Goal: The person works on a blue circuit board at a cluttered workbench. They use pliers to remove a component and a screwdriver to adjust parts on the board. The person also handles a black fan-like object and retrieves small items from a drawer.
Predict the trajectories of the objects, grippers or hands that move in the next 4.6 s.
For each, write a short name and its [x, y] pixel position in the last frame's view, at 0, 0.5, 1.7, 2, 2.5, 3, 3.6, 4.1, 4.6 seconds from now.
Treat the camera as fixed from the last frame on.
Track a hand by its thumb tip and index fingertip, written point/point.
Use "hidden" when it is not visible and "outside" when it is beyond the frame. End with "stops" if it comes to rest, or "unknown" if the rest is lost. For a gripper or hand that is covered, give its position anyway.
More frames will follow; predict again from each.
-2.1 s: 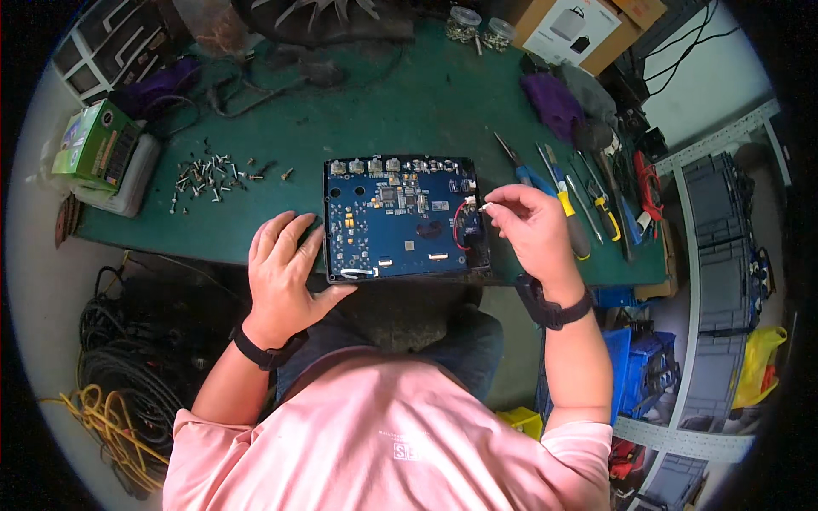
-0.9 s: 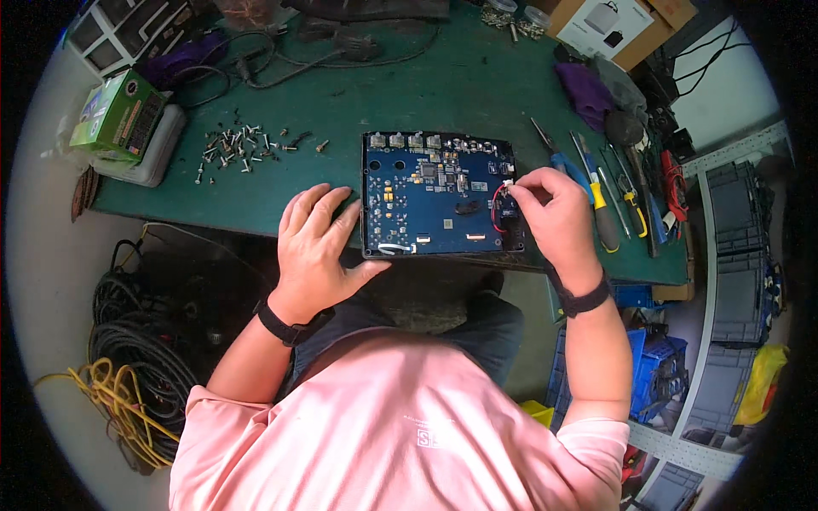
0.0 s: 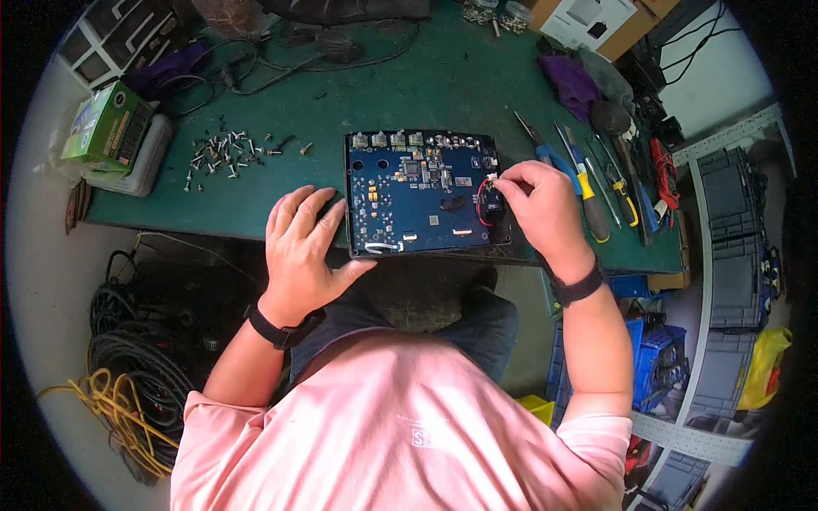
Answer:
blue-handled needle-nose pliers: [541, 148] [541, 148] [541, 148] [543, 149] [587, 222] [535, 308] [542, 281] [542, 271] [535, 281]
left hand: [370, 257]/[340, 204] [369, 256]/[340, 205] [314, 242]/[305, 216] [329, 269]/[321, 250] [504, 319]/[501, 293] [523, 325]/[513, 332] [340, 247]/[343, 231] [340, 173]/[327, 148] [358, 166]/[357, 152]
right hand: [501, 181]/[507, 180] [502, 183]/[505, 177] [550, 180]/[562, 158] [555, 180]/[566, 161] [564, 261]/[573, 232] [540, 341]/[506, 325] [544, 330]/[514, 310] [547, 316]/[515, 294] [536, 325]/[500, 297]

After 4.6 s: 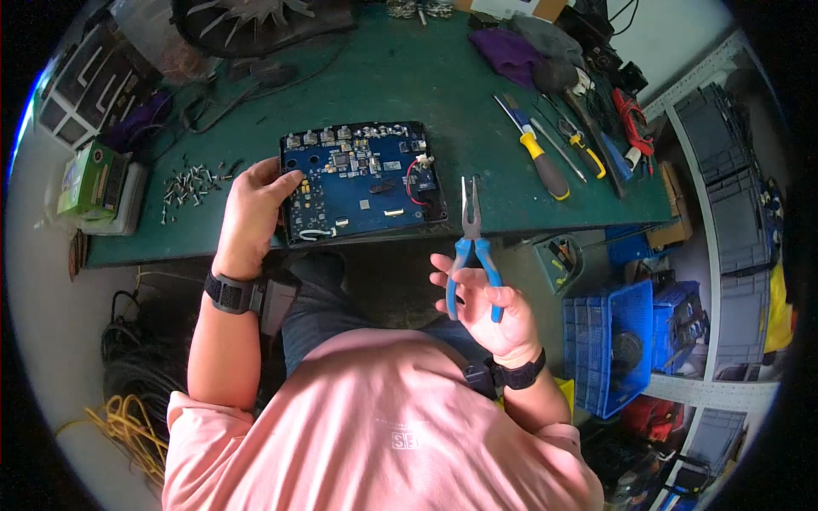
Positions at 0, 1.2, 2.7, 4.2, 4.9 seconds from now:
blue circuit board in black case: [359, 183] [363, 177] [366, 162] [350, 182] [347, 183]
blue-handled needle-nose pliers: [473, 244] [446, 231] [479, 226] [480, 132] [480, 132]
red and black wire with white connector: [410, 170] [410, 170] [407, 185] stops
left hand: [299, 173]/[300, 161] [293, 172]/[297, 147] [311, 117]/[310, 99] [289, 159]/[297, 139] [293, 162]/[294, 139]
right hand: [496, 293]/[453, 270] [472, 280]/[430, 259] [520, 224]/[498, 261] [464, 157]/[491, 157] [422, 181]/[439, 179]

